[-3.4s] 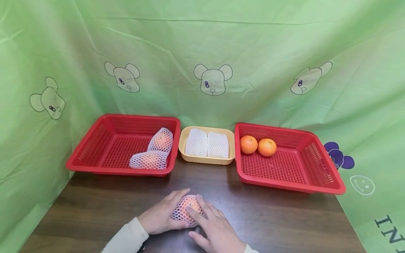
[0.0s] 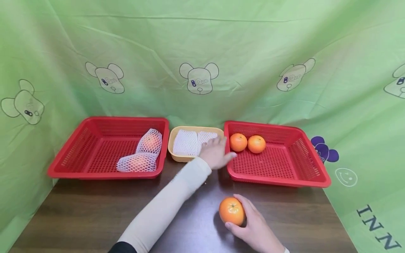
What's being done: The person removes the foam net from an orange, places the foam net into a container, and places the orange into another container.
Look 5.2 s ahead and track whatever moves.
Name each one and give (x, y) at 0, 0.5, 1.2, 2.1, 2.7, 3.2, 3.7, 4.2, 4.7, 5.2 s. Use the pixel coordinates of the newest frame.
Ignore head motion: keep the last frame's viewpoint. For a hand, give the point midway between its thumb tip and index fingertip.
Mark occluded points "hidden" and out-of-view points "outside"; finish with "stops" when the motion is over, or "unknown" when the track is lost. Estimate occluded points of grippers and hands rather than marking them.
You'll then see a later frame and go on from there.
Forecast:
orange: (232, 212) (261, 213) (284, 138) (272, 146) stops
left hand: (233, 146) (245, 159) unknown
right hand: (232, 211) (262, 211) (290, 136) (280, 143) (278, 143) (286, 137) (293, 138) (276, 163) (243, 170) (207, 170)

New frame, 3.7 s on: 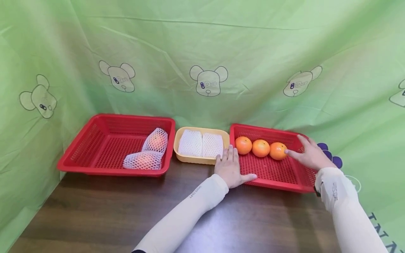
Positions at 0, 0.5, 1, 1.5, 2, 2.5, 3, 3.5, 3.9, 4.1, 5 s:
orange: (144, 161) (144, 161) (144, 161) (145, 161) (147, 160) (149, 159) (144, 157) (127, 152) (124, 152) (128, 158) (189, 203)
white foam net: (142, 160) (142, 160) (142, 160) (142, 160) (148, 160) (151, 159) (148, 157) (133, 152) (129, 153) (132, 158) (192, 205)
left hand: (251, 162) (246, 178) (211, 178) (171, 160) (148, 154) (153, 159) (147, 158) (132, 151) (129, 152) (132, 157) (195, 204)
right hand: (298, 142) (281, 167) (248, 172) (212, 170) (178, 166) (163, 158) (163, 157) (163, 157) (163, 157) (164, 160) (219, 198)

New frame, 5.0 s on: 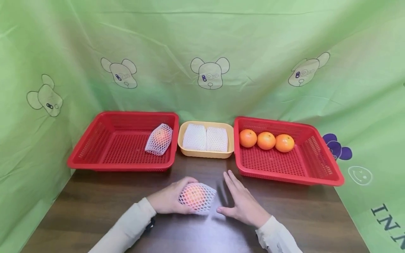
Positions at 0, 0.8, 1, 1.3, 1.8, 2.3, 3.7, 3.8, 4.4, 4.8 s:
orange: (194, 196) (197, 199) (197, 199) (196, 198) (205, 200) (221, 202) (240, 190) (247, 183) (263, 147) (254, 148)
white foam net: (197, 197) (196, 200) (197, 200) (196, 199) (199, 197) (211, 144) (220, 139) (221, 140) (216, 138) (216, 138)
left hand: (200, 198) (196, 200) (194, 200) (194, 200) (196, 193) (209, 131) (224, 146) (225, 143) (252, 156) (255, 156)
right hand: (224, 192) (207, 208) (215, 214) (214, 204) (212, 206) (221, 202) (241, 190) (248, 183) (266, 146) (257, 147)

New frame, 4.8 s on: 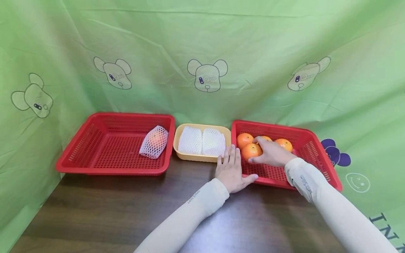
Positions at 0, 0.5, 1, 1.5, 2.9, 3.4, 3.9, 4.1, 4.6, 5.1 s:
right hand: (255, 152) (248, 157) (248, 156) (254, 150) (214, 172) (172, 161) (158, 154) stops

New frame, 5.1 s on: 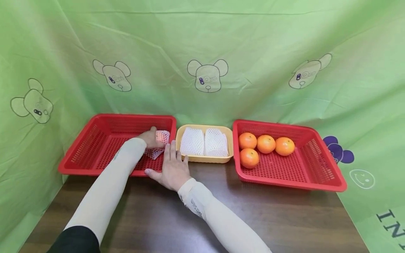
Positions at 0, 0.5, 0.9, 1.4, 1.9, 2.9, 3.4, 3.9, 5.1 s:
orange: (159, 138) (155, 135) (140, 130) (135, 152) (182, 193) (197, 203) (199, 202) (206, 202) (223, 212)
white foam net: (159, 143) (154, 140) (141, 135) (137, 158) (182, 198) (195, 204) (192, 203) (194, 201) (197, 141)
left hand: (163, 137) (159, 135) (148, 129) (144, 152) (190, 195) (193, 205) (193, 203) (191, 196) (205, 126)
right hand: (160, 157) (160, 156) (159, 156) (170, 167) (206, 192) (217, 205) (205, 202) (211, 206) (225, 213)

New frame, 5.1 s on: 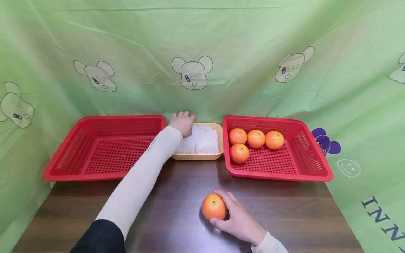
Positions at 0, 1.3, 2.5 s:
orange: (214, 207) (250, 179) (261, 150)
left hand: (195, 123) (237, 154) (245, 160)
right hand: (216, 208) (253, 178) (266, 150)

